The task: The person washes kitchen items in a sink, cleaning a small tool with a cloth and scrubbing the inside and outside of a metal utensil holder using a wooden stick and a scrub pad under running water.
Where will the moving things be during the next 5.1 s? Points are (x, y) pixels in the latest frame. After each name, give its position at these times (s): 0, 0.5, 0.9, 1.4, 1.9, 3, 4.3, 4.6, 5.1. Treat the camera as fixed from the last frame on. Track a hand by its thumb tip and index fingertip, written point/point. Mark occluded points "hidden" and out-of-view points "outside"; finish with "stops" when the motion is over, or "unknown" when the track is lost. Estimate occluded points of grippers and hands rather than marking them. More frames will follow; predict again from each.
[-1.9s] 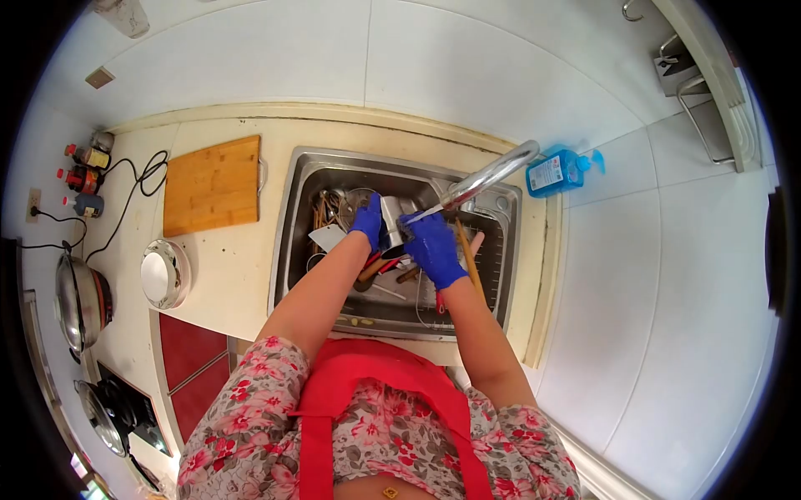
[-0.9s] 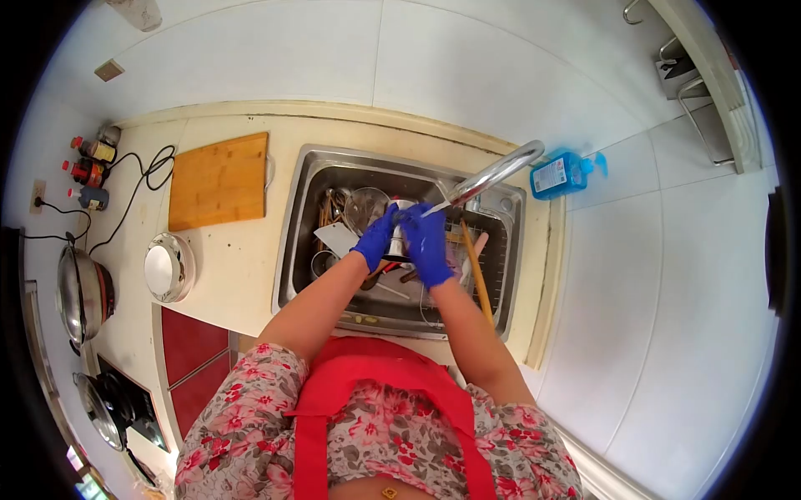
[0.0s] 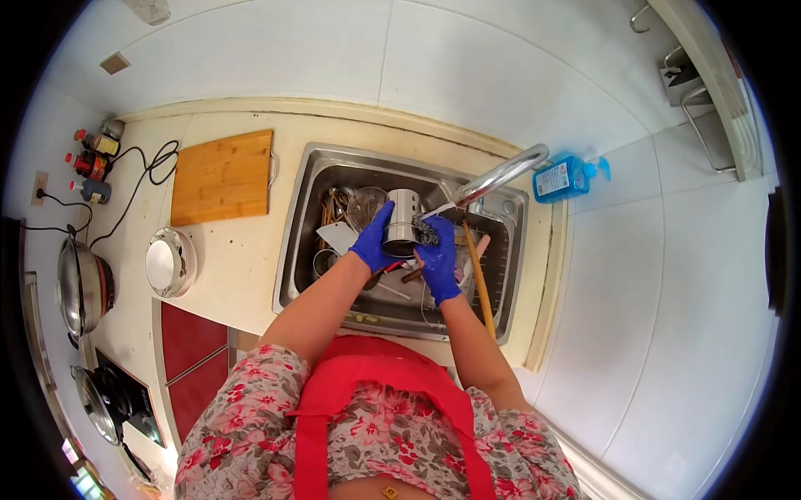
perforated steel utensil holder: (402, 222) (407, 224) (409, 225) (407, 228) (406, 233) (412, 240) (409, 232) (409, 231) (415, 241)
steel wool scrub pad: (425, 234) (416, 228) (426, 237) (439, 248) hidden (415, 245) (423, 244) (427, 246) (433, 250)
left hand: (391, 206)/(412, 213) (416, 238)/(409, 214) (411, 246)/(397, 200) (406, 252)/(397, 200) (413, 263)/(405, 217) (420, 260)/(418, 217) (418, 249)/(407, 210) (423, 251)/(412, 211) (423, 260)/(416, 217)
right hand: (415, 245)/(425, 221) (422, 224)/(423, 217) (410, 230)/(412, 228) (437, 221)/(438, 215) (416, 233)/(415, 228) (413, 237)/(415, 232) (432, 246)/(434, 242) (430, 243)/(437, 238) (436, 239)/(440, 233)

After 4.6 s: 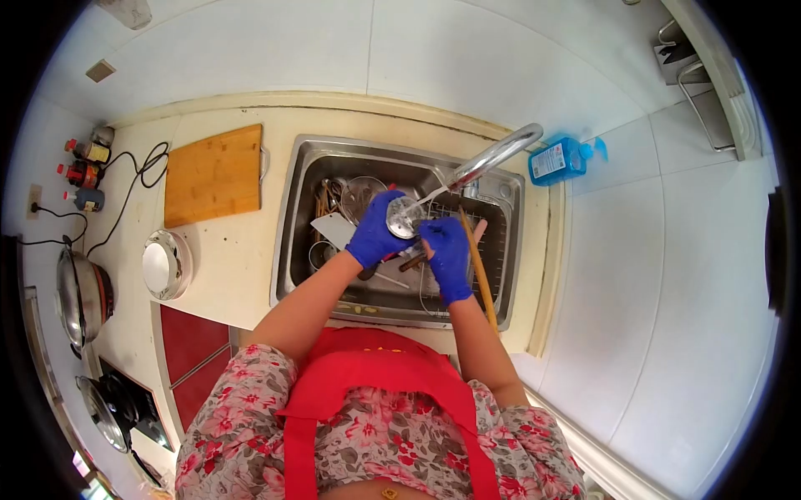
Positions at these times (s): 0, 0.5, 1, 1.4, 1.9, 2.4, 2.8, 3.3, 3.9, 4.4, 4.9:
steel wool scrub pad: (422, 233) (429, 237) (435, 241) (413, 222) (429, 225) (442, 228) (419, 218) (419, 220) (407, 215) stops
left hand: (418, 238)/(405, 198) (418, 248)/(409, 204) (421, 240)/(411, 189) (421, 236)/(413, 192) (412, 225)/(399, 189) (394, 192)/(395, 195) (380, 200)/(404, 209) (381, 203)/(407, 209) (394, 200)/(416, 195) (407, 238)/(412, 223) (387, 208)/(409, 208)
right hand: (424, 230)/(432, 224) (431, 226)/(435, 219) (435, 225)/(435, 214) (424, 221)/(426, 211) (411, 227)/(412, 221) (448, 225)/(453, 219) (426, 230)/(437, 214) (426, 238)/(433, 226) (612, 154)/(612, 152) (597, 145)/(595, 143) (516, 199)/(514, 185)

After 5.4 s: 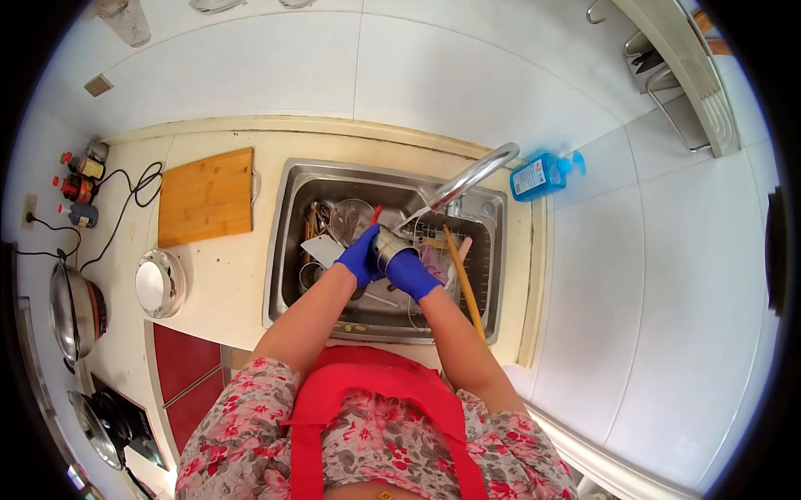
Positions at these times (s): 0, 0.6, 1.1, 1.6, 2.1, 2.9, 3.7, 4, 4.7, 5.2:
perforated steel utensil holder: (390, 246) (390, 230) (397, 218) (399, 218) (391, 229) (395, 232) (373, 233) (372, 238) (359, 234) (362, 229)
steel wool scrub pad: hidden hidden hidden hidden (391, 230) (395, 233) (372, 235) (378, 243) (365, 240) (366, 235)
long tapered wooden stick: (463, 279) (463, 279) (463, 279) (463, 279) (463, 279) (463, 279) (470, 305) (456, 289) (450, 294) (443, 292)
chrome faucet lever: (424, 196) (424, 196) (424, 196) hidden hidden (468, 216) (477, 218) stops
left hand: (377, 226)/(396, 237) (378, 204)/(395, 214) (379, 195)/(398, 202) (384, 196)/(402, 203) (381, 211)/(400, 206) (395, 233)/(407, 228) (350, 217)/(376, 218) (348, 219)/(379, 221) (340, 211)/(367, 210) (344, 211)/(369, 209)
right hand: (378, 254)/(369, 237) (383, 248)/(378, 229) (389, 234)/(384, 210) (387, 211)/(382, 204) (424, 226)/(420, 217) (471, 227)/(470, 221) (455, 298)/(447, 276) (403, 265)/(402, 253) (393, 268)/(389, 258) (388, 263)/(388, 255)

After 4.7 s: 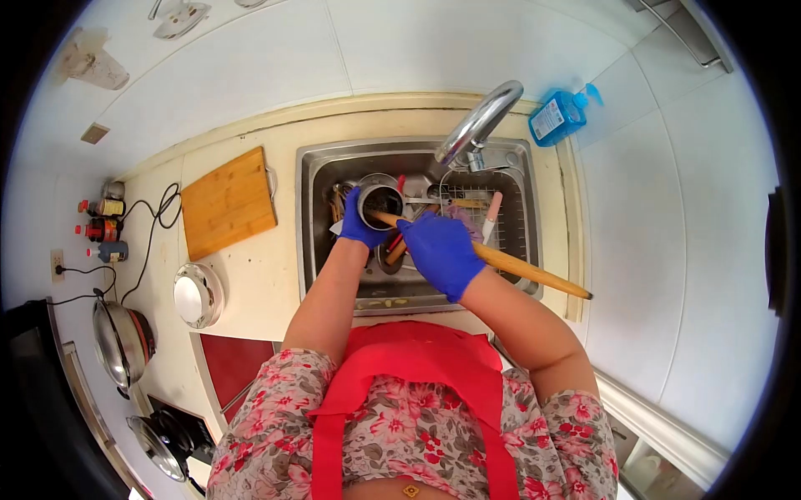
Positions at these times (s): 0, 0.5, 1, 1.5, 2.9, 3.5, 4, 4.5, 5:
perforated steel utensil holder: (380, 206) (382, 201) (381, 200) (369, 201) (379, 193) (376, 202) (375, 200) (388, 204) (403, 205)
steel wool scrub pad: (380, 210) (381, 205) (383, 210) (368, 207) (379, 200) (377, 202) (376, 204) (386, 209) (401, 212)
long tapered wooden stick: (478, 252) (471, 250) (472, 252) (475, 248) (475, 228) (459, 255) (497, 250) (508, 267) (500, 247)
left hand: (356, 187)/(383, 181) (359, 186)/(385, 180) (347, 183)/(374, 176) (347, 185)/(372, 177) (357, 176)/(379, 171) (350, 182)/(373, 182) (370, 186)/(386, 183) (408, 216)/(413, 205) (397, 199)/(413, 194)
right hand: (414, 234)/(409, 224) (408, 229)/(408, 222) (409, 228)/(407, 220) (401, 225)/(402, 220) (409, 212)/(405, 202) (417, 239)/(407, 223) (436, 235)/(423, 221) (434, 247)/(436, 235) (434, 230)/(431, 222)

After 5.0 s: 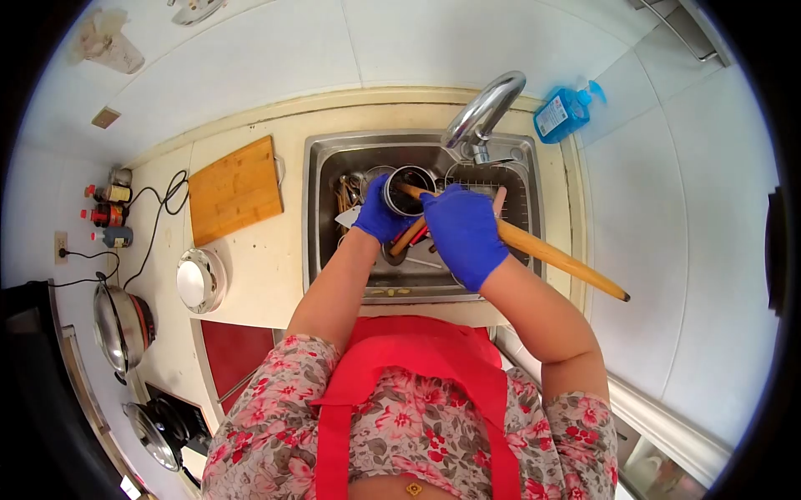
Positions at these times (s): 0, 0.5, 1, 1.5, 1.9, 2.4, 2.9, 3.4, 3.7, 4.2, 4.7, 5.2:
perforated steel utensil holder: (408, 191) (402, 195) (397, 202) (395, 200) (397, 201) (384, 199) (379, 203) (379, 197) (381, 202) (399, 208) (378, 200) (387, 198)
steel wool scrub pad: (407, 194) (401, 199) hidden hidden hidden (384, 198) (381, 205) (379, 198) (381, 204) (405, 207) (420, 194) (441, 205)
long tapered wooden stick: (503, 231) (499, 217) (499, 227) (497, 227) (499, 232) (514, 230) (497, 227) (492, 229) (486, 227) (475, 208) stops
left hand: (403, 185)/(419, 182) (404, 191)/(422, 189) (371, 180)/(395, 181) (373, 180)/(398, 179) (370, 181)/(391, 181) (370, 185)/(392, 181) (372, 193)/(388, 188) (383, 198)/(393, 187) (398, 212)/(400, 199) (376, 187)/(403, 188) (359, 186)/(381, 180) (395, 194)/(401, 190)
right hand: (438, 212)/(435, 205) (428, 211)/(434, 207) (438, 221)/(425, 211) (427, 225)/(422, 218) (432, 222)/(428, 217) (456, 217)/(444, 203) (438, 218)/(428, 206) (481, 224)/(470, 204) (473, 219)/(466, 197) (412, 210)/(414, 210) (428, 206)/(436, 207) (450, 209)/(456, 211)

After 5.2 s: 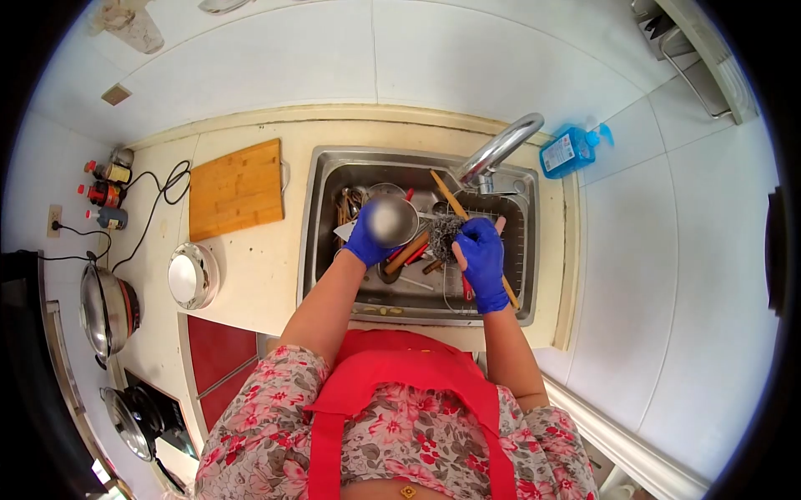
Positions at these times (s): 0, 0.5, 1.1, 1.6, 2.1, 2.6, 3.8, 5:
perforated steel utensil holder: (392, 220) (404, 220) (413, 231) (407, 230) (410, 225) (420, 218) (398, 205) (401, 204)
steel wool scrub pad: (447, 235) (448, 230) hidden hidden hidden hidden (405, 225) (401, 228)
left hand: (400, 216)/(407, 213) (405, 226)/(415, 212) (408, 226)/(415, 212) (387, 204)/(407, 210) (403, 203)/(410, 205) (408, 200)/(418, 204) (374, 177)/(398, 178) (387, 179)/(407, 184)
right hand: (455, 240)/(461, 242) (458, 235)/(465, 231) (391, 239)/(383, 220) (394, 239)/(386, 226) (400, 216)/(394, 208) (401, 215)/(397, 202) (402, 230)/(400, 216) (401, 245)/(398, 213)

